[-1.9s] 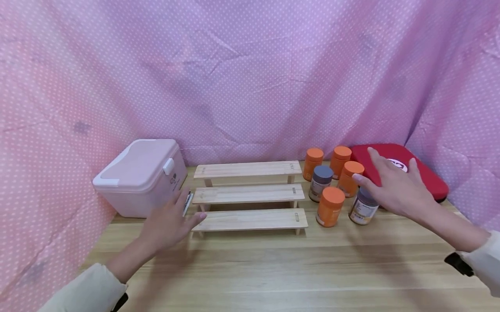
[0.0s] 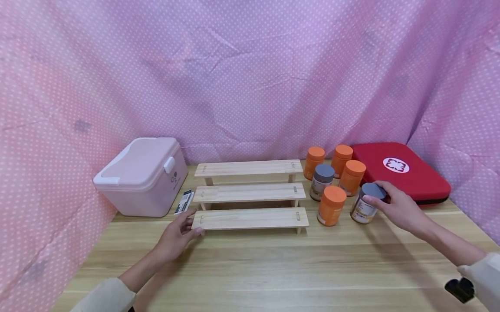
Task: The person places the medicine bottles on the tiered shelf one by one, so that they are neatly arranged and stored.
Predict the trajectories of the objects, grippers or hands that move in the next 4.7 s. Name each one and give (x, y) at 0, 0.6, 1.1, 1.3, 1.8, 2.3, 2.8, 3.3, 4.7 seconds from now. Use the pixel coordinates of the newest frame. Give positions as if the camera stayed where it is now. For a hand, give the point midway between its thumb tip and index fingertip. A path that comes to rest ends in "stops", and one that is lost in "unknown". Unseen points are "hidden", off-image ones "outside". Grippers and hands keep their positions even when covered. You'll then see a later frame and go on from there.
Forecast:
gray-capped medicine bottle: (367, 204) (367, 204) (368, 203) (369, 203) (384, 171) (358, 144) (296, 128) (253, 132) (236, 153)

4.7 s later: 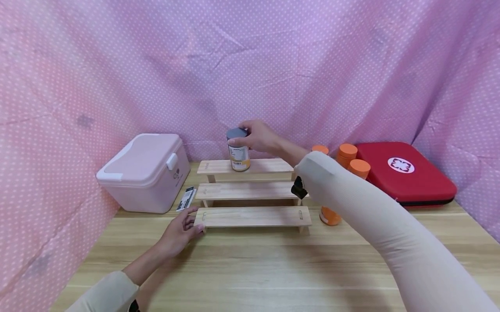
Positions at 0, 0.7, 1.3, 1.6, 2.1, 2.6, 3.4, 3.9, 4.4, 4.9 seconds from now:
orange medicine bottle: (330, 217) (330, 217) (330, 217) (330, 217) (330, 217) (336, 207) (335, 207) (336, 208) (340, 205) (332, 183)
right hand: (229, 138) (249, 123) (317, 161) (332, 176) (337, 193) (334, 195) (334, 195) (337, 195) (343, 193) (335, 172)

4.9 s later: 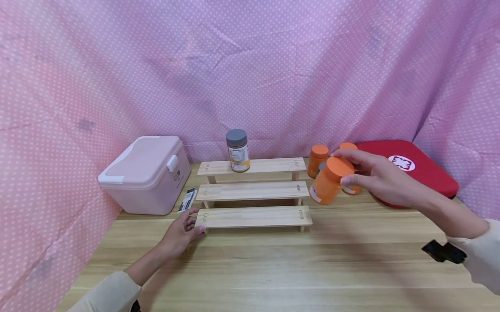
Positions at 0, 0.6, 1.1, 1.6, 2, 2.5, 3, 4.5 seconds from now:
orange medicine bottle: (330, 181) (297, 156) (278, 146) (271, 150) stops
right hand: (335, 170) (300, 143) (275, 133) (266, 138) (265, 138) (273, 130) (314, 129) (363, 161)

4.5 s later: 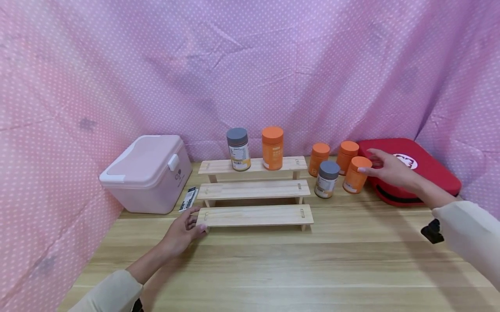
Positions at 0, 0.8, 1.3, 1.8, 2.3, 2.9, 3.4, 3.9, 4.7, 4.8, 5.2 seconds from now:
orange medicine bottle: (357, 175) (357, 175) (362, 175) (364, 177) (351, 178) (295, 176) (256, 173) (245, 176) stops
right hand: (365, 160) (359, 164) (364, 168) (367, 169) (354, 168) (295, 166) (252, 165) (237, 170) stops

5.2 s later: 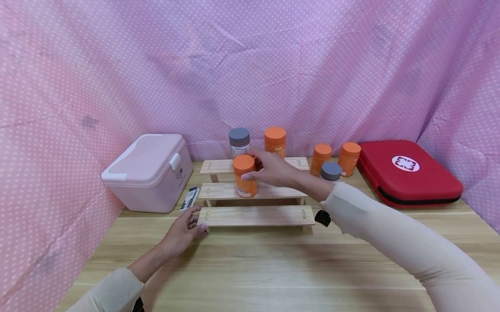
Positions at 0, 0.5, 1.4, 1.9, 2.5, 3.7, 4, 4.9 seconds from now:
right hand: (240, 169) (270, 171) (325, 171) (335, 162) (340, 158) (328, 169) stops

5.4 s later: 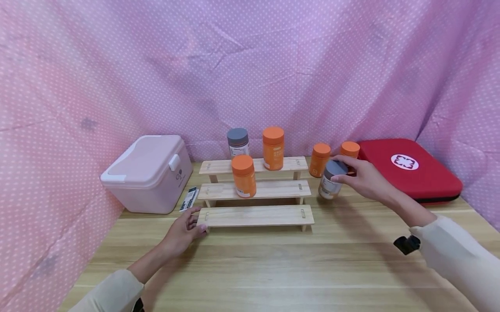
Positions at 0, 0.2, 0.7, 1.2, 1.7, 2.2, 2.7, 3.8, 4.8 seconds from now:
gray-capped medicine bottle: (332, 179) (335, 178) (337, 170) (307, 171) (286, 174) (281, 175) stops
right hand: (331, 169) (336, 167) (339, 157) (306, 159) (281, 163) (275, 165) (273, 164) (273, 164) (317, 154)

